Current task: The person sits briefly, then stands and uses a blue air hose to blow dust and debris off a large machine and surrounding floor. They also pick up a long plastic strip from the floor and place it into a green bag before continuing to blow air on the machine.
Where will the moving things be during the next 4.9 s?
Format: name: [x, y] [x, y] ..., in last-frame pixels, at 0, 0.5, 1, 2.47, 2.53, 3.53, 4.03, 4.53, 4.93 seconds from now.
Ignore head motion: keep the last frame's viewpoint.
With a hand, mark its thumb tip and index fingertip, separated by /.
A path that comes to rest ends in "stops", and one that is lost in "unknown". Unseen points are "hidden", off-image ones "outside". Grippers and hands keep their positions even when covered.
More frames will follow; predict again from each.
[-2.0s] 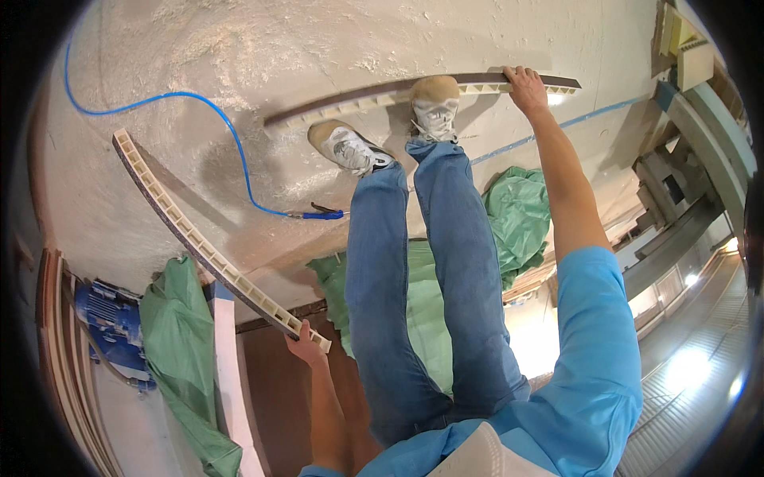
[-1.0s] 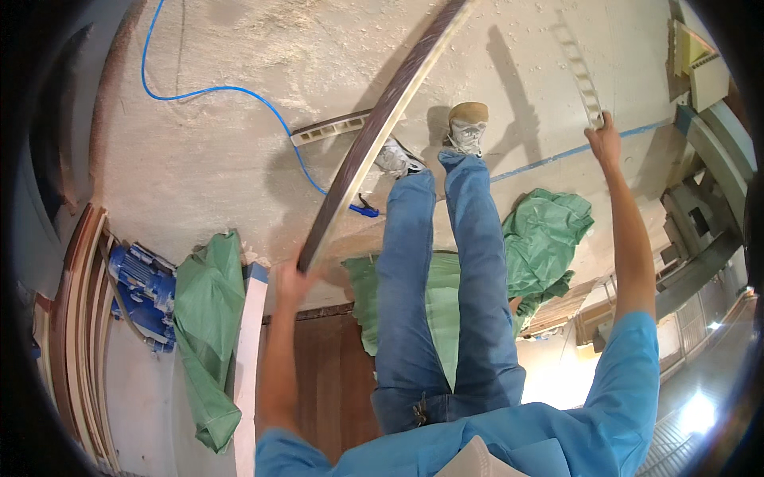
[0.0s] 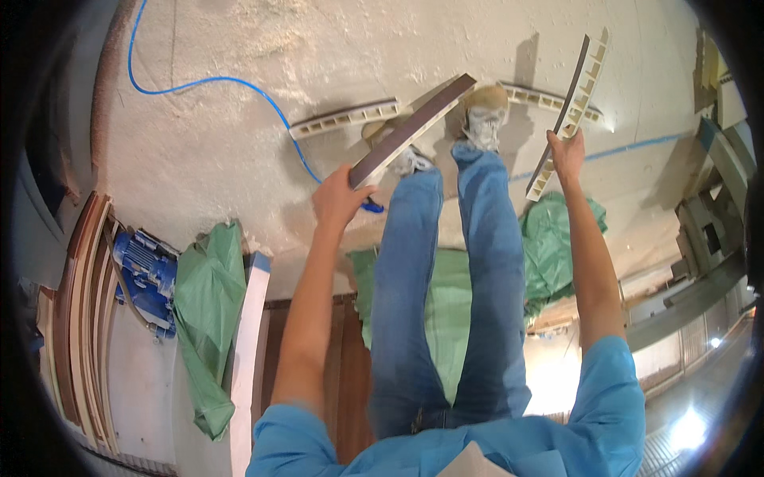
long brown and cream hollow plastic strip: [412, 129] [379, 82] [322, 171] [178, 429] [176, 426] [182, 380] [196, 348] hidden hidden
brown and cream hollow plastic strip: [549, 103] [541, 113] [496, 101] [171, 431] [169, 429] [180, 383] [194, 350] hidden hidden
short broken plastic strip piece: [345, 118] [345, 118] [287, 168] [171, 425] [170, 423] [181, 383] [194, 355] hidden hidden
broken half of plastic strip: [572, 113] [512, 70] [480, 42] [169, 428] [168, 426] [179, 380] [194, 347] hidden hidden
green woven bag: [210, 322] [210, 322] [210, 322] [210, 322] [210, 322] [211, 311] [213, 337] stops
left hand: [370, 185]/[351, 171] [324, 136]/[318, 114] [347, 209]/[330, 193] [202, 402]/[213, 404] [201, 387]/[212, 391] [163, 392]/[152, 381] [166, 435]/[159, 427] [172, 443]/[162, 443] [189, 453]/[184, 453]
right hand: [550, 133]/[571, 123] [546, 121]/[556, 88] [488, 92]/[502, 58] [163, 433]/[180, 424] [162, 430]/[179, 422] [182, 383]/[189, 382] [195, 357]/[194, 343] [208, 435]/[206, 427] [146, 371]/[151, 356]

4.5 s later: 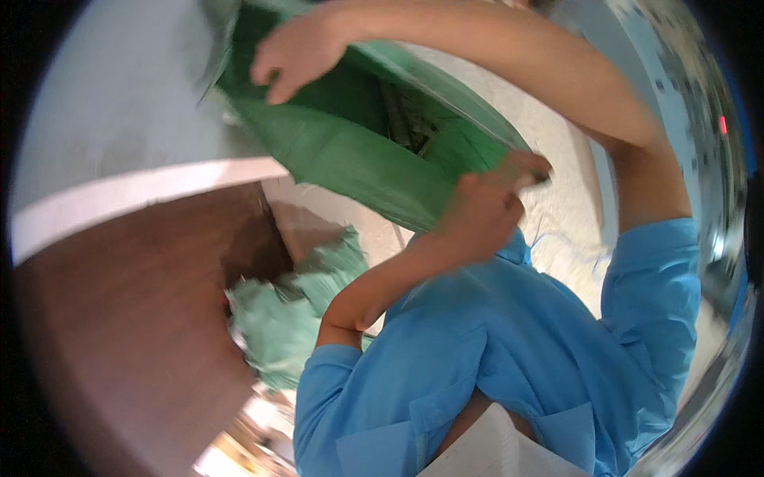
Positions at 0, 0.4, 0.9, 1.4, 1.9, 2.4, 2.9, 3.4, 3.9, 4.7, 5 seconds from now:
green woven bag: [376, 131] [352, 98] stops
blue air blow gun with hose: [433, 284] [433, 284] [433, 284] [450, 280] [504, 337] [579, 381] [664, 357] [680, 318] [666, 293] [676, 273] [673, 275]
left hand: [512, 193]/[540, 165] [474, 233]/[473, 198] [435, 283]/[437, 275] [432, 279]/[438, 273] [504, 362]/[498, 345] [558, 377]/[555, 372] [617, 344]/[621, 340] [654, 259]/[654, 250] [666, 270]/[669, 260] [597, 263]/[595, 252] [585, 264]/[580, 254]
right hand: [271, 102]/[272, 84] [538, 220]/[530, 223] [462, 302]/[456, 303] [469, 283]/[463, 283] [497, 349]/[497, 345] [574, 380]/[578, 370] [665, 362]/[659, 350] [684, 321]/[673, 330] [677, 303]/[675, 307] [675, 288]/[678, 285] [675, 283]/[674, 284]

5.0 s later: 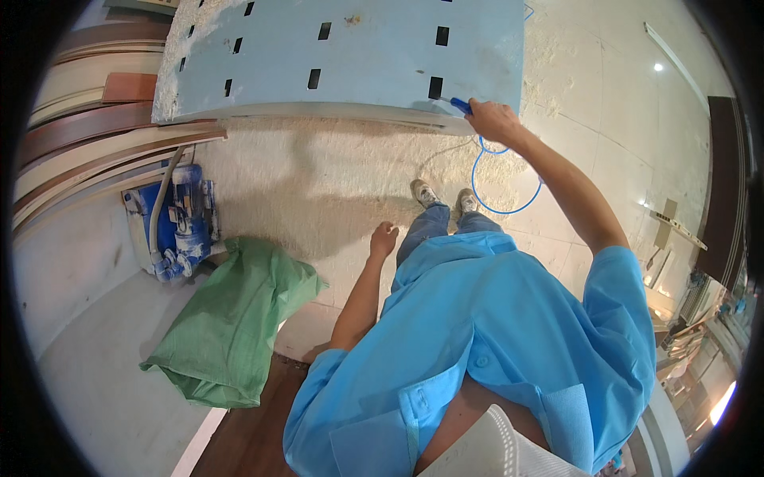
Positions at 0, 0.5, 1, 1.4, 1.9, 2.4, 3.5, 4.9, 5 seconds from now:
blue air blow gun with hose: [462, 106] [465, 109] [468, 102] [350, 73] [339, 81] [351, 70] [352, 87] [241, 94] [235, 96]
left hand: [396, 228]/[390, 224] [377, 211]/[376, 211] [382, 247]/[383, 246] [367, 262]/[369, 260] [293, 281]/[296, 278] [301, 268]/[305, 265] [241, 235]/[246, 234] [217, 246]/[222, 246] [216, 245]/[221, 244]
right hand: [469, 113]/[476, 110] [461, 110]/[470, 124] [467, 108]/[480, 114] [356, 81]/[372, 76] [349, 86]/[352, 82] [350, 80]/[363, 82] [355, 97]/[368, 93] [236, 105]/[249, 102] [230, 105]/[243, 102]

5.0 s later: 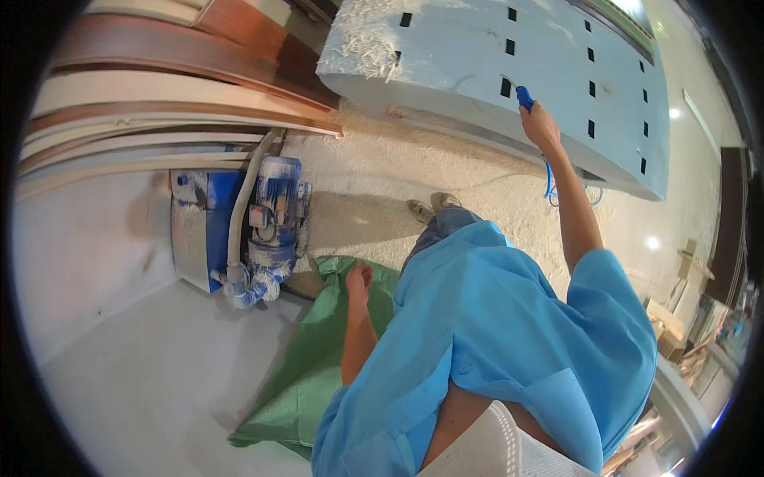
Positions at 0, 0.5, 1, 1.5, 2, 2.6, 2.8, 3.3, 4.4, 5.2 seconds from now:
blue air blow gun with hose: [525, 99] [413, 66] [409, 58] [460, 55] [555, 43] outside outside outside outside outside
left hand: [360, 264]/[363, 263] [361, 247]/[365, 246] [367, 275]/[371, 276] [360, 232]/[362, 230] [420, 128]/[417, 123] [468, 31]/[462, 13] stops
right hand: [519, 106]/[526, 109] [421, 74]/[427, 73] [421, 67]/[420, 64] [451, 63]/[459, 77] [550, 40]/[549, 52] outside/[539, 3] outside outside outside outside/[502, 1]

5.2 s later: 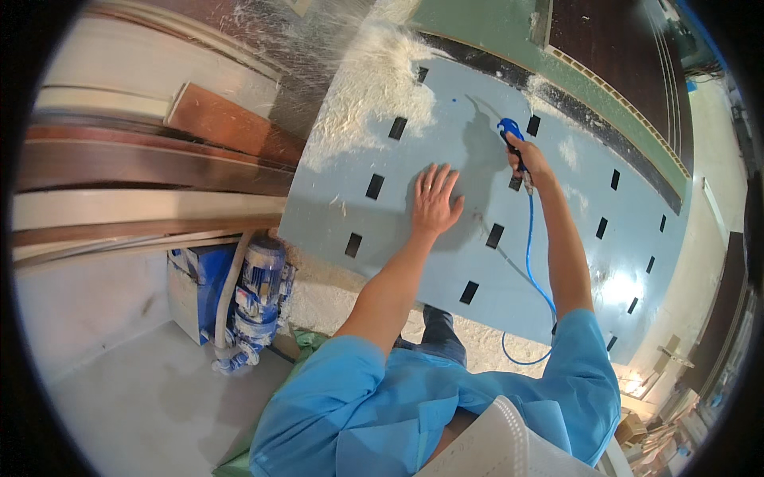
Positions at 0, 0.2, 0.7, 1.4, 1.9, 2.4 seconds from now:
blue air blow gun with hose: [510, 131] [494, 148] [458, 163] [442, 72] outside [515, 48]
left hand: [460, 197]/[456, 172] [443, 204]/[441, 180] [346, 213]/[337, 193] [367, 140]/[360, 122] [364, 147]/[359, 128] [363, 148]/[358, 128]
right hand: [511, 133]/[512, 150] [493, 151]/[491, 170] [449, 171]/[466, 183] [438, 83]/[454, 87] [446, 8]/[450, 7] [514, 62]/[520, 64]

